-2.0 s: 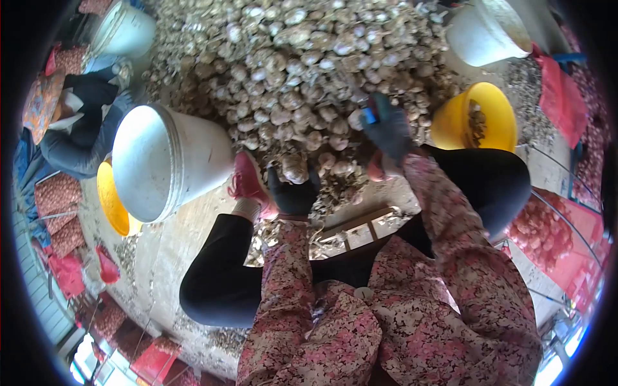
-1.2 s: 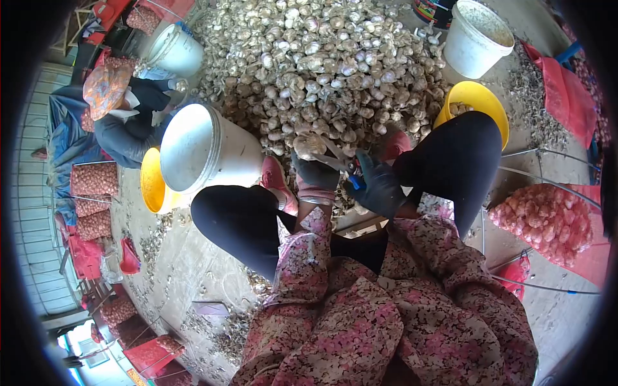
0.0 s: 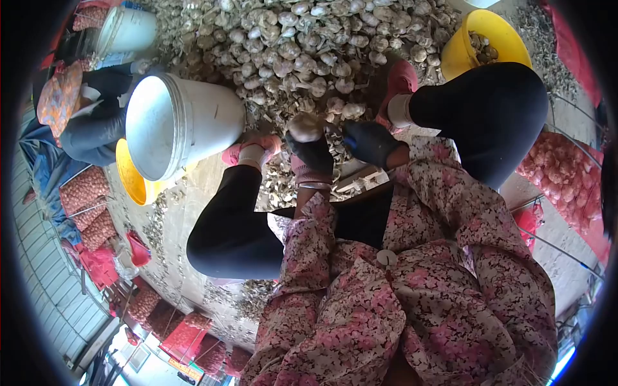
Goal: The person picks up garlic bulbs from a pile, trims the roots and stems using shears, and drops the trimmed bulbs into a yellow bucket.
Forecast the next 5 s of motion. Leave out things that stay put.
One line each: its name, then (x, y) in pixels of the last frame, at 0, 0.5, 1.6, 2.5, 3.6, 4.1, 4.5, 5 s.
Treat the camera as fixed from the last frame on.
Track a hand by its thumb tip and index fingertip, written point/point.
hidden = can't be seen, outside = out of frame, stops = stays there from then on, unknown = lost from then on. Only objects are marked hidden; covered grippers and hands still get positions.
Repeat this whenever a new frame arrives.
shears with blue and red handles: (340, 135) (341, 126) (323, 81) (349, 111) (351, 135) (367, 111) (351, 108) (349, 134)
garlic bulb: (304, 127) (292, 127) hidden hidden hidden hidden hidden hidden
garlic bulb: hidden hidden hidden (294, 120) (315, 131) (181, 134) hidden hidden
left hand: (288, 127)/(302, 114) (303, 127)/(295, 112) (247, 127)/(253, 121) (309, 126)/(296, 115) (335, 136)/(309, 122) (186, 146)/(191, 126) (261, 144)/(274, 137) (295, 116)/(326, 117)
right hand: (346, 141)/(349, 132) (344, 145)/(347, 109) (329, 86)/(333, 76) (349, 131)/(354, 118) (357, 148)/(359, 130) (379, 114)/(380, 101) (362, 100)/(368, 98) (353, 148)/(360, 136)

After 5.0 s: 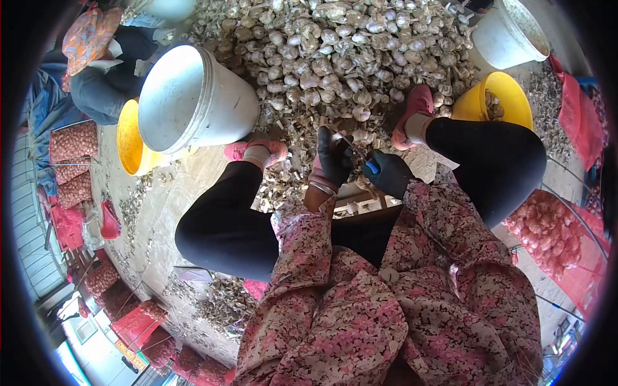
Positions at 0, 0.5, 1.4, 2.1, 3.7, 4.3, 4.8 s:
shears with blue and red handles: (363, 157) (353, 162) (369, 148) (356, 156) (392, 129) (382, 142) (369, 146)
garlic bulb: (336, 141) (322, 146) (309, 139) (328, 148) hidden hidden hidden
garlic bulb: (363, 136) (363, 136) (363, 136) (363, 136) (343, 106) (351, 129) (335, 131)
left hand: (320, 128)/(347, 136) (309, 130)/(319, 143) (311, 132)/(319, 136) (344, 153)/(326, 141) (324, 111)/(344, 103) (357, 146)/(358, 137) (346, 149)/(329, 129)
right hand: (364, 170)/(372, 161) (357, 175)/(360, 163) (362, 171)/(367, 152) (364, 171)/(364, 143) (384, 141)/(387, 137) (378, 157)/(378, 150) (378, 168)/(386, 130)

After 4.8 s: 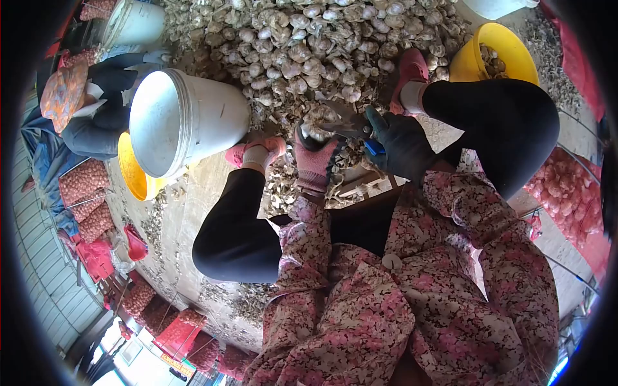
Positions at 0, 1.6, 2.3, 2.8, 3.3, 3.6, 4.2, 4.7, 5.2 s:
shears with blue and red handles: (358, 130) (376, 118) (385, 109) (365, 135) (354, 127) (360, 134) (357, 140) (355, 141) (359, 146)
garlic bulb: (319, 123) (209, 123) hidden hidden hidden hidden hidden hidden hidden
garlic bulb: hidden hidden (351, 137) (335, 131) (321, 114) (325, 116) (317, 129) (324, 130) (328, 142)
left hand: (335, 138)/(314, 120) (202, 142)/(212, 111) (366, 138)/(357, 132) (343, 137)/(323, 123) (306, 124)/(324, 104) (307, 127)/(321, 109) (337, 141)/(308, 115) (344, 140)/(313, 112) (348, 149)/(330, 130)
right hand: (372, 152)/(373, 110) (382, 134)/(387, 120) (385, 129)/(396, 108) (374, 151)/(376, 133) (357, 147)/(363, 113) (360, 154)/(365, 124) (365, 164)/(366, 129) (361, 158)/(363, 135) (371, 158)/(369, 145)

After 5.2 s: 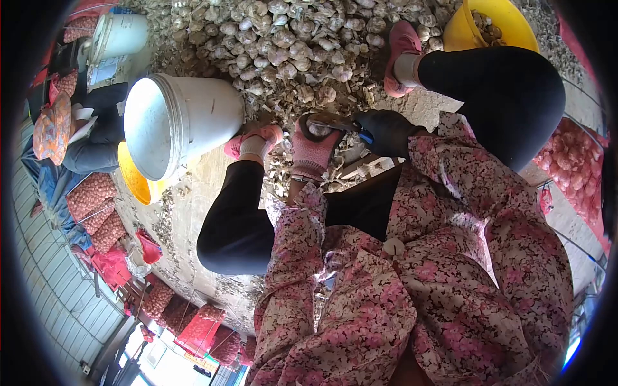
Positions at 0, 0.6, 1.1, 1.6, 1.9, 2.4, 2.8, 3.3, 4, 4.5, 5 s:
shears with blue and red handles: (352, 126) (375, 88) (374, 47) (346, 94) (345, 110) (361, 103) (351, 122) (346, 102) (325, 121) (331, 118) (345, 111)
garlic bulb: (319, 125) (143, 148) hidden hidden hidden hidden hidden hidden hidden hidden hidden
garlic bulb: (326, 95) (326, 95) (328, 92) (303, 96) (311, 109) (323, 106) (307, 113) (159, 140) hidden hidden hidden
garlic bulb: (305, 94) (305, 94) (305, 94) (305, 94) (305, 94) (305, 94) (305, 94) (305, 94) (297, 115) (294, 105) (289, 107)
left hand: (340, 131)/(320, 113) (149, 144)/(132, 143) (341, 94)/(313, 86) (312, 101)/(297, 91) (332, 115)/(309, 98) (335, 112)/(326, 93) (297, 121)/(306, 109) (227, 121)/(222, 112) (276, 106)/(302, 112) (275, 107)/(306, 98) (293, 112)/(284, 102)
right hand: (365, 138)/(363, 124) (366, 99)/(374, 100) (372, 59)/(363, 71) (357, 112)/(362, 87) (360, 130)/(362, 98) (370, 109)/(379, 110) (348, 142)/(353, 129) (344, 116)/(355, 110) (330, 127)/(340, 117) (334, 132)/(343, 120) (343, 129)/(352, 114)

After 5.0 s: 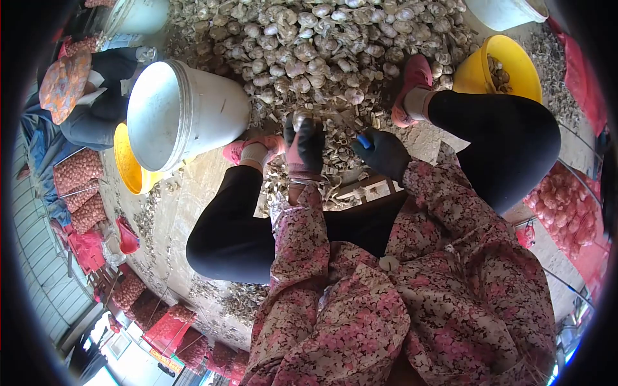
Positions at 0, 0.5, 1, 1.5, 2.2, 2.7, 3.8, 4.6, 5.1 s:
shears with blue and red handles: (357, 134) (355, 133) (371, 136) (367, 109) (350, 144) (351, 141) (357, 142) (366, 131) (357, 129)
garlic bulb: (303, 121) (319, 129) (285, 126) hidden hidden hidden hidden hidden hidden
garlic bulb: (354, 96) (354, 96) (354, 96) (354, 96) (314, 125) (323, 123) (326, 137) (308, 140) (161, 124)
left hand: (307, 126)/(300, 115) (333, 139)/(314, 117) (292, 132)/(286, 115) (280, 130)/(300, 127) (302, 123)/(319, 122) (304, 120)/(333, 118) (339, 148)/(318, 123) (323, 155)/(308, 128) (258, 102)/(250, 95)
right hand: (353, 151)/(363, 138) (371, 154)/(371, 123) (371, 147)/(382, 138) (368, 119)/(381, 116) (352, 160)/(360, 144) (354, 162)/(349, 132) (375, 159)/(370, 128) (370, 145)/(378, 140) (354, 139)/(360, 135)

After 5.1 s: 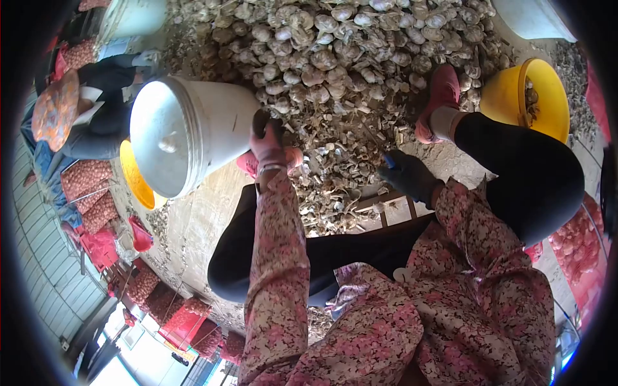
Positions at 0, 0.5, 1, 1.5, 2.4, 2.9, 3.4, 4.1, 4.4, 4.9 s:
shears with blue and red handles: (383, 157) (377, 142) (389, 161) (384, 168) (389, 178) (388, 182) (389, 150) (376, 120) (380, 146) (384, 159)
garlic bulb: hidden (291, 107) (354, 148) (353, 164) (354, 162) (351, 162) (157, 154) hidden hidden hidden
garlic bulb: hidden hidden hidden hidden hidden hidden hidden (330, 103) (349, 129) (328, 153)
left hand: (273, 120)/(264, 111) (300, 110)/(294, 102) (367, 159)/(350, 134) (371, 174)/(353, 153) (361, 177)/(363, 165) (346, 168)/(359, 158) (284, 117)/(276, 104) (341, 106)/(316, 96) (334, 135)/(342, 128) (351, 160)/(311, 135)
right hand: (380, 170)/(385, 162) (375, 158)/(384, 136) (394, 181)/(402, 139) (394, 183)/(395, 157) (382, 205)/(387, 175) (382, 198)/(386, 174) (388, 152)/(388, 171) (383, 141)/(395, 119) (383, 170)/(394, 151) (390, 182)/(401, 151)

